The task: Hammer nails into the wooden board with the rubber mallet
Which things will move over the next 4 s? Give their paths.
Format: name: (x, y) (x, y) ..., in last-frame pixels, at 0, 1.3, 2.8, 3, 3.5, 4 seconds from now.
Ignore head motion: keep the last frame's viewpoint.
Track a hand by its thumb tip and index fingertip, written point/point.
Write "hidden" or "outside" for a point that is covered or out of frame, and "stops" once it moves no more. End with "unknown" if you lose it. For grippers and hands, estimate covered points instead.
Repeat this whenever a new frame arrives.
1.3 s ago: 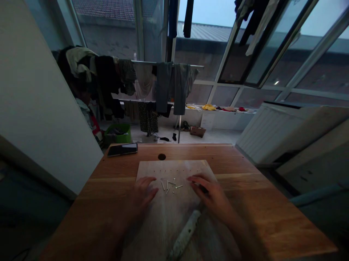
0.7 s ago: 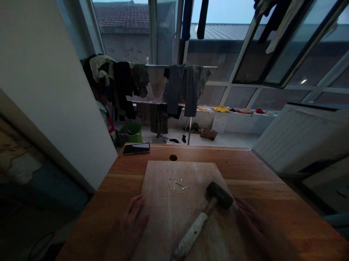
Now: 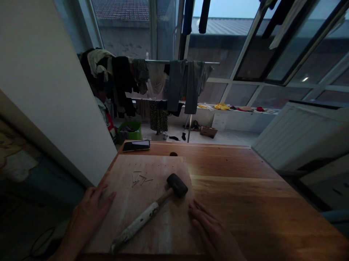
wooden board: (146, 201) (194, 204) stops
rubber mallet: (158, 204) (257, 221) (249, 218) (249, 216) (246, 201) (237, 191)
left hand: (115, 194)/(113, 188) (214, 196)/(216, 190) (217, 173)/(219, 175) stops
right hand: (196, 225)/(186, 210) (252, 225)/(258, 213) (244, 224)/(242, 210) (244, 219)/(239, 206) (243, 201)/(237, 193) (232, 188)/(225, 180)

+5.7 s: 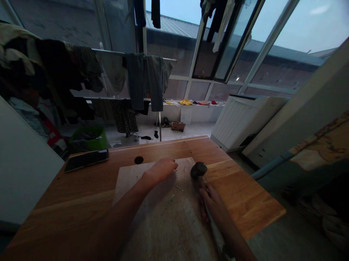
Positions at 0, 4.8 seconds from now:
rubber mallet: (206, 193) (186, 188)
right hand: (198, 188)/(197, 189) (184, 188)/(179, 190)

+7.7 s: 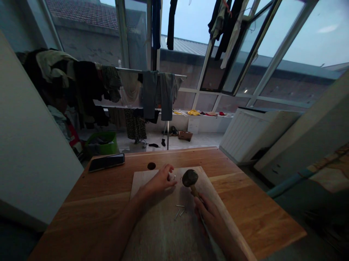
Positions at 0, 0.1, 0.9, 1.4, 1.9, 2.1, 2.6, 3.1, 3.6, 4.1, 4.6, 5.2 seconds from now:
rubber mallet: (197, 197) (199, 200) (203, 205) (203, 204) (203, 205) (203, 205) (194, 199) (179, 190) (194, 205) stops
metal nail: hidden hidden hidden (178, 172) (168, 176) (168, 176) (168, 177) (167, 177) stops
left hand: (174, 181)/(174, 172) (174, 183)/(175, 176) (186, 209)/(188, 210) (174, 179)/(179, 177) (168, 178)/(168, 177) (168, 178)/(167, 178) (166, 180)/(168, 177) (165, 181)/(170, 173) (169, 197)/(170, 193) (177, 206)/(181, 203) (173, 215)/(176, 210) (162, 178)/(164, 175)
right hand: (195, 197)/(189, 198) (197, 201)/(193, 200) (201, 204)/(198, 203) (200, 204)/(196, 208) (201, 204)/(197, 207) (200, 204)/(197, 210) (191, 199)/(187, 202) (175, 188)/(173, 191) (194, 205)/(191, 202) stops

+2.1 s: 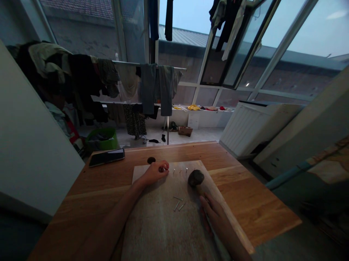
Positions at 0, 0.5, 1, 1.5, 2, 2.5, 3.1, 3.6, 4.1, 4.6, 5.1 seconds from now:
rubber mallet: (202, 197) (193, 191) (179, 184) (194, 197) (195, 196) (194, 196) (194, 196) (194, 196) (183, 189) (172, 185) (195, 196)
metal nail: hidden hidden hidden hidden hidden hidden (164, 167) (162, 173) (162, 173) (159, 173) (162, 174)
left hand: (168, 172)/(167, 172) (166, 174)/(168, 171) (165, 175)/(170, 167) (169, 190)/(169, 186) (177, 198)/(180, 195) (173, 206)/(176, 203) (162, 172)/(164, 169) (161, 173)/(163, 172) (161, 175)/(163, 170) (161, 175)/(163, 167) (177, 203)/(181, 205)
right hand: (199, 196)/(197, 202) (191, 192)/(187, 194) (175, 181)/(173, 184) (193, 198)/(190, 195) (193, 197)/(189, 193) (193, 197)/(189, 194) (193, 197)/(189, 193) (194, 197)/(191, 193) (180, 189)/(176, 187) (169, 185)/(166, 186) (195, 198)/(192, 194)

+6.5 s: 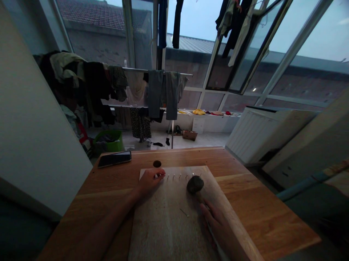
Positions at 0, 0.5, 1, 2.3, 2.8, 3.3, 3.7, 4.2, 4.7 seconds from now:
rubber mallet: (201, 203) (201, 202) (195, 198) hidden (201, 205) (201, 205) (200, 205) (177, 193) (170, 190)
metal nail: (184, 212) (184, 212) hidden hidden (172, 178) (158, 178) stops
left hand: (163, 176)/(165, 176) (161, 177)/(164, 178) (162, 179)/(165, 173) (189, 220)/(189, 221) (167, 185)/(171, 186) (156, 178)/(159, 177) (156, 179)/(159, 179) (157, 179)/(160, 170) (158, 179)/(160, 167)
right hand: (201, 204)/(198, 200) (201, 203)/(197, 201) (194, 200)/(190, 196) unknown

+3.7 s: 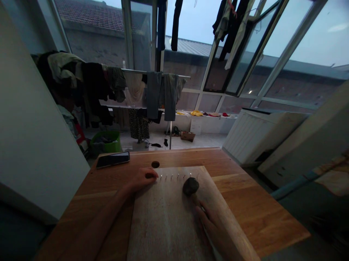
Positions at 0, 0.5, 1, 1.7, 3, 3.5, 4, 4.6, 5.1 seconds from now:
wooden board: (177, 212) (177, 212) (177, 212) (177, 212) (219, 207) (185, 213) stops
rubber mallet: (197, 204) (175, 193) (168, 190) (194, 219) stops
left hand: (155, 179)/(157, 179) (155, 180)/(158, 170) (156, 179)/(158, 168) (143, 187)/(141, 181) (189, 215)/(188, 205) (156, 190)/(154, 182) (161, 173)/(158, 170) (169, 177)/(172, 176) (177, 175)/(177, 174)
right hand: (197, 206)/(192, 201) (171, 192)/(168, 192) (164, 190)/(163, 191) (204, 221)/(198, 215) (259, 226)/(258, 213) (220, 186)/(215, 180) (203, 164)/(199, 165) (188, 177)/(187, 178) (180, 176)/(178, 178)

